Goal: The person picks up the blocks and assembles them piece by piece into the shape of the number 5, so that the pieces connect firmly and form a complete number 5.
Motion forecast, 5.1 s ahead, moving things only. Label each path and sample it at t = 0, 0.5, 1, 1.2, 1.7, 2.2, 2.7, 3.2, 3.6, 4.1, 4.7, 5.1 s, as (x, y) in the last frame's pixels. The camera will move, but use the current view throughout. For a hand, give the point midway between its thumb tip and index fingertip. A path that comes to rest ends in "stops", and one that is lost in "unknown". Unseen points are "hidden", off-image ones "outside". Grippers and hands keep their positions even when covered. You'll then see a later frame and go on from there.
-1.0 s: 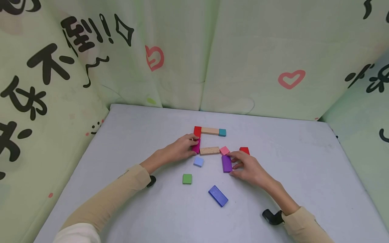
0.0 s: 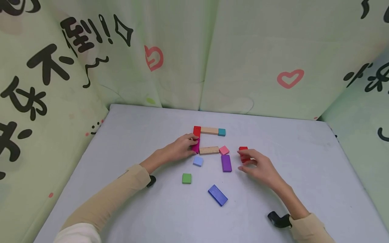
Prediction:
red rectangular block: (244, 155) (244, 155) (245, 155) (245, 155) (244, 155) (244, 157) (242, 164) (241, 172) (240, 178) (239, 179) (235, 181) (232, 182)
right hand: (243, 159) (247, 158) (248, 155) (248, 154) (248, 153) (248, 156) (246, 163) (243, 172) (242, 176) (244, 174) (244, 176) (241, 178)

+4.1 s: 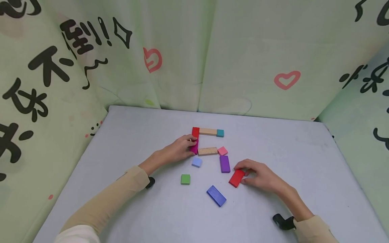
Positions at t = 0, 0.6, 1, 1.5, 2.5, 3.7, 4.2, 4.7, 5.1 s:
red rectangular block: (237, 178) (233, 181) (230, 182) (230, 182) (225, 181) stops
right hand: (242, 174) (242, 176) (239, 178) (237, 179) (234, 178) (231, 178) (234, 173) (231, 162) (231, 162)

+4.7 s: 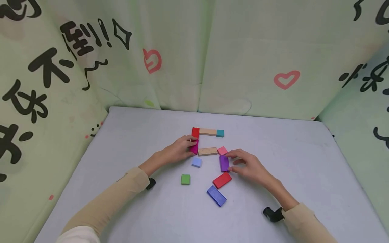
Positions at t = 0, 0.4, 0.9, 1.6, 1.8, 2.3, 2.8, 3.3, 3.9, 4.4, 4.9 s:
left hand: (201, 149) (201, 148) (201, 148) (201, 148) (201, 148) (201, 148) (201, 150) (219, 185) (220, 196) (219, 199) (213, 194)

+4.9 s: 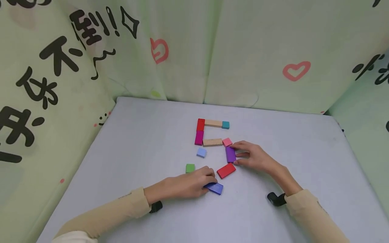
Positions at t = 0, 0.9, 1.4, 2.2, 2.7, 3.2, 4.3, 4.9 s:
dark blue rectangular block: (213, 187) (208, 175) stops
left hand: (218, 186) (213, 174) (212, 173) (209, 170) (200, 167) (198, 167) (201, 168) (203, 168)

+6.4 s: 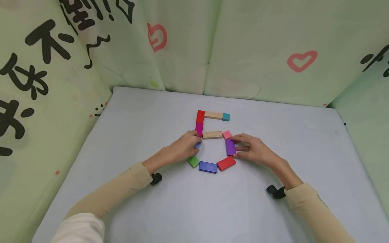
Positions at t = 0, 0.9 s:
light blue square block: (198, 144) (190, 153)
left hand: (205, 146) (197, 153)

